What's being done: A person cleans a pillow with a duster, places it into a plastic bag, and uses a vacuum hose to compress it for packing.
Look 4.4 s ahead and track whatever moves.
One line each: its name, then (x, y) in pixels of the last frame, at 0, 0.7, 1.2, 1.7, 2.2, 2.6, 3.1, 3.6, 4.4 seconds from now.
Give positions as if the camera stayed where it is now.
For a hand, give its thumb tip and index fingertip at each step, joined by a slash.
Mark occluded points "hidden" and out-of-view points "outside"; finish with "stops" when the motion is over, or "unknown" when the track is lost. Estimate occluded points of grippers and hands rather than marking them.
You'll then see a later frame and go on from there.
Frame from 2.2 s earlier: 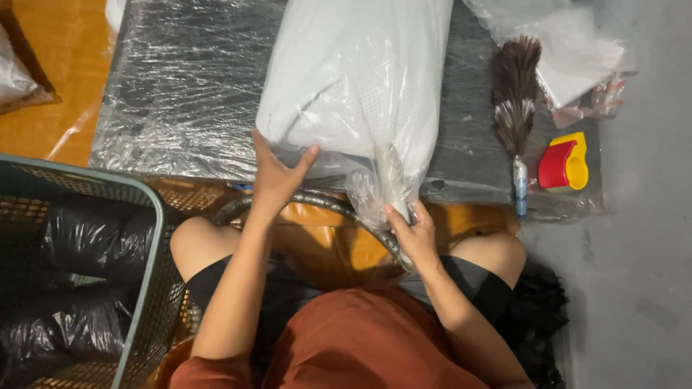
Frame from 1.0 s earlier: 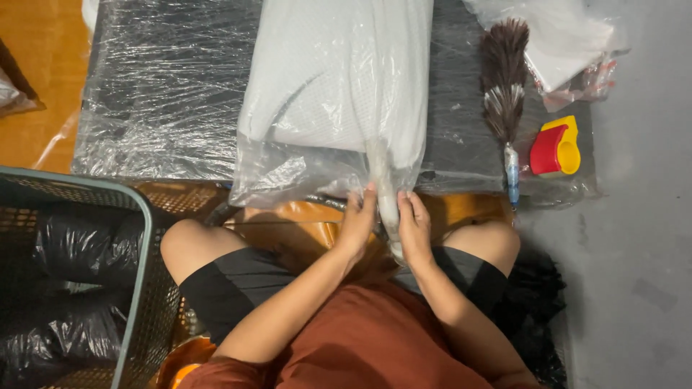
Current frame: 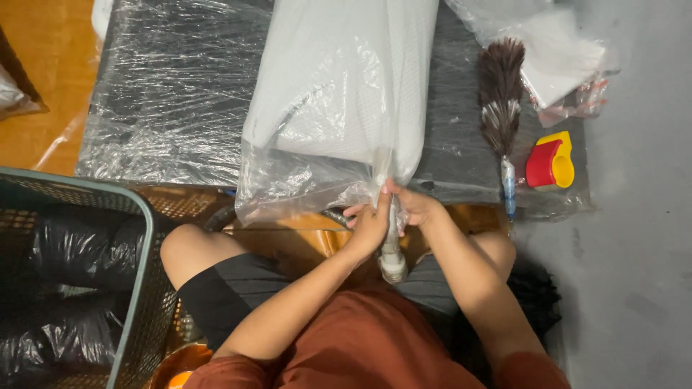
white pillow in clear plastic bag: (344, 59) (353, 54) (354, 52) (346, 64) (353, 55) (341, 63) (324, 99) (311, 97) (339, 65)
vacuum hose with pale nozzle: (390, 232) (384, 233) (383, 234) (377, 233) (381, 219) (382, 214) (382, 212) (380, 203) (374, 229)
left hand: (386, 193)/(398, 214) (373, 196)/(371, 204) (378, 197)/(368, 195) (377, 192)/(369, 197) (327, 162)/(336, 174) (315, 183)/(319, 192) outside outside unknown
right hand: (383, 172)/(370, 210) (365, 182)/(366, 186) (379, 157)/(356, 174) (362, 174)/(364, 184) (362, 165)/(370, 180) (362, 177)/(367, 184) (366, 164)/(370, 167) (362, 151)/(366, 155) (352, 187)/(361, 193)

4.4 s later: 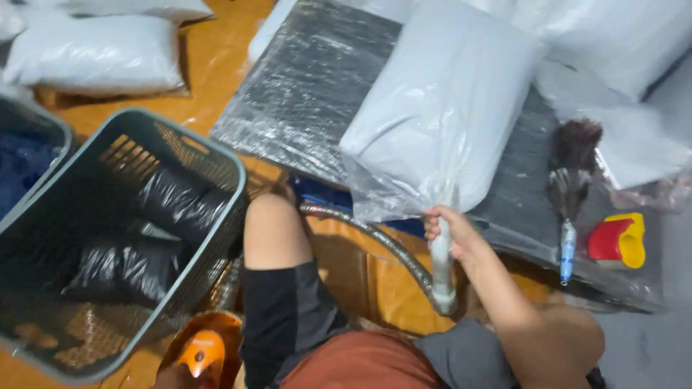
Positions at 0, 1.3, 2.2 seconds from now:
right hand: (429, 213)/(437, 220) (428, 230)/(427, 228) (428, 226)/(423, 224)

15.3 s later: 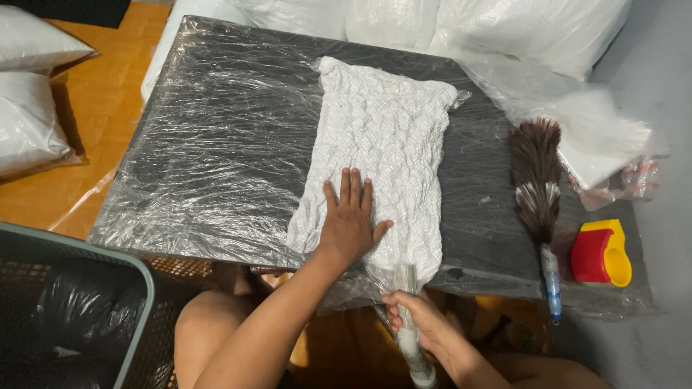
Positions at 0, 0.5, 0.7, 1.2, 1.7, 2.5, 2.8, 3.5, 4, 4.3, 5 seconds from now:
white pillow in clear plastic bag: (374, 169) (375, 169) (375, 169) (375, 169) (385, 166) (383, 164) (376, 180) (373, 177) (383, 178) (383, 180) (374, 176)
left hand: (390, 220)/(366, 181) (389, 220)/(365, 181) (390, 219)/(366, 181) (384, 188)/(362, 178) (407, 84)/(392, 69) (444, 61)/(401, 72) (433, 131)/(393, 94) (384, 135)/(385, 108) (422, 127)/(402, 88) (461, 93)/(407, 88) (447, 130)/(410, 115)

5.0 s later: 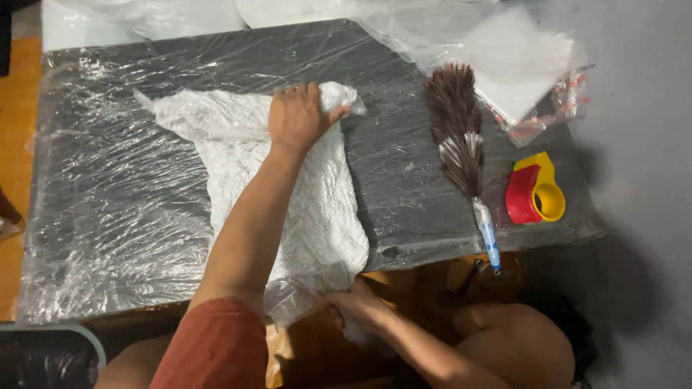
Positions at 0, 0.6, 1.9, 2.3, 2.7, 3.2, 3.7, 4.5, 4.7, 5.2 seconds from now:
left hand: (349, 107)/(307, 101) (261, 111)/(226, 85) (330, 161)/(291, 121) (330, 160)/(290, 119) (328, 159)/(289, 117) (327, 160)/(289, 117) (327, 159)/(289, 119) (307, 162)/(269, 119) (242, 187)/(203, 171) (270, 229)/(223, 231)

